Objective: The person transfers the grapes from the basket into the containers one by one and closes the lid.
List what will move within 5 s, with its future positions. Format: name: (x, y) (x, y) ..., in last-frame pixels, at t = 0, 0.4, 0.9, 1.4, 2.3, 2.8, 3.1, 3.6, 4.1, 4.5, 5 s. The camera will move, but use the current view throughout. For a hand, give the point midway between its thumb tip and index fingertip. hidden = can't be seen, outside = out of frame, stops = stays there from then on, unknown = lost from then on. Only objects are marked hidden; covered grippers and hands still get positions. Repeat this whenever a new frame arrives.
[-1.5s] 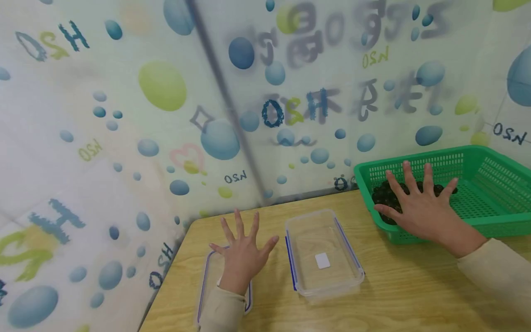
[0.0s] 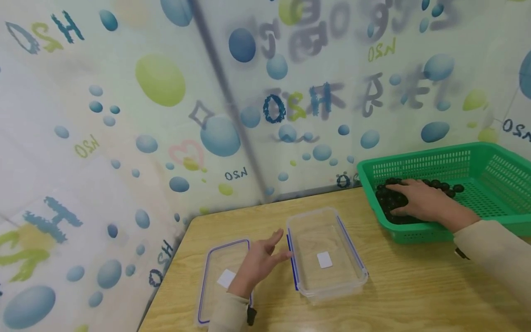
bunch of dark grapes: (392, 200) (393, 200) (393, 200) (393, 200) (394, 200) (397, 186) (383, 176) (349, 185) (322, 210) (314, 222) (314, 230)

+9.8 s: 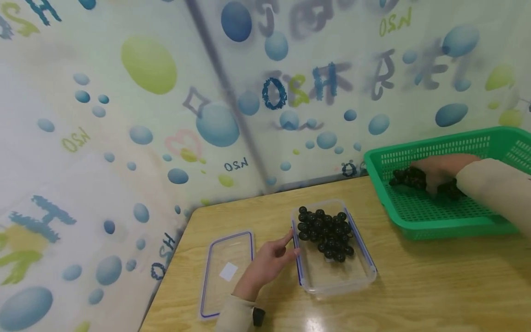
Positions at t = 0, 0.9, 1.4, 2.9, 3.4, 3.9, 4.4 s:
bunch of dark grapes: (428, 182) (376, 164) (328, 222) (319, 263) (322, 264) (325, 266) (329, 267)
right hand: (417, 179) (369, 166) (330, 213) (314, 266) (307, 267) (313, 272) (320, 275)

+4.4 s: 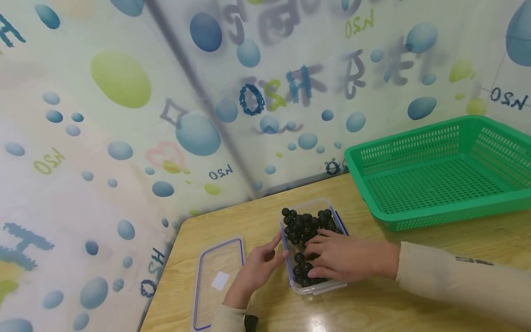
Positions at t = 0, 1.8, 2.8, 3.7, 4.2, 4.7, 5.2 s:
clear plastic lid with blue trim: (219, 282) (219, 282) (220, 285) (216, 262) (270, 227) (311, 225) (304, 215)
right hand: (306, 274) (305, 248) (235, 280) (242, 247) (290, 206) (332, 208) (327, 193)

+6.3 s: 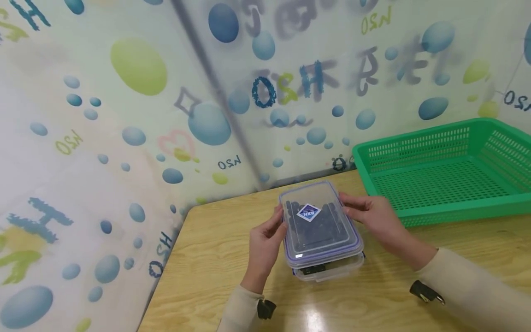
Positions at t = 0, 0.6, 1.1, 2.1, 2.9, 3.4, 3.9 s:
clear plastic lid with blue trim: (318, 222) (318, 229) (319, 230) (323, 236) (323, 236) (323, 236) hidden
left hand: (280, 215) (284, 223) (287, 224) (290, 229) (283, 229) (285, 231) unknown
right hand: (336, 203) (333, 209) (332, 211) (334, 219) stops

